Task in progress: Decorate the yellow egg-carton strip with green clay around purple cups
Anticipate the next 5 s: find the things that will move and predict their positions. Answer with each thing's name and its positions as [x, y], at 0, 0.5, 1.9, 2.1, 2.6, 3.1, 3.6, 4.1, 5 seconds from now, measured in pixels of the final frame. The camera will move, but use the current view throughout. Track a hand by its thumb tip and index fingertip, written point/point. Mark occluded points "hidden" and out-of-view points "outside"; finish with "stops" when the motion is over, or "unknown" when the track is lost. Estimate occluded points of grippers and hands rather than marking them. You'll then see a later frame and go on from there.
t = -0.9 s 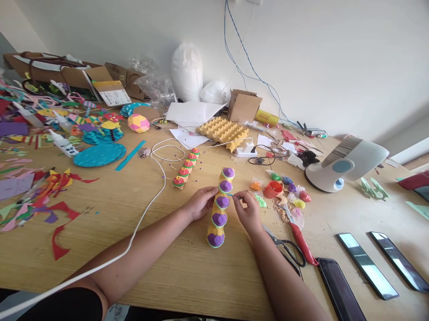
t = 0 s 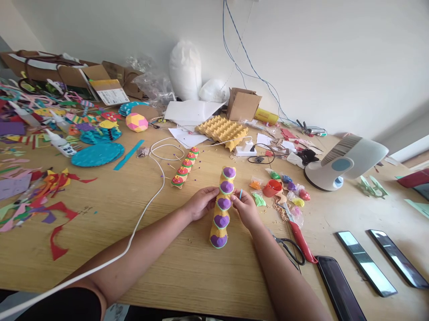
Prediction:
left hand: [221, 189]/[225, 192] [223, 197]/[225, 198] [223, 196]/[222, 200] [221, 194]/[224, 196] [221, 191]/[225, 195] [217, 195]/[221, 194] [212, 194]/[215, 193] [212, 193]/[216, 189] [213, 193]/[217, 190]
right hand: [231, 195]/[231, 193] [230, 197]/[230, 199] [229, 198]/[229, 204] [231, 197]/[231, 202] [236, 192]/[237, 203] [234, 201]/[228, 202] [235, 200]/[233, 197] [243, 194]/[240, 195] [246, 195]/[245, 187]

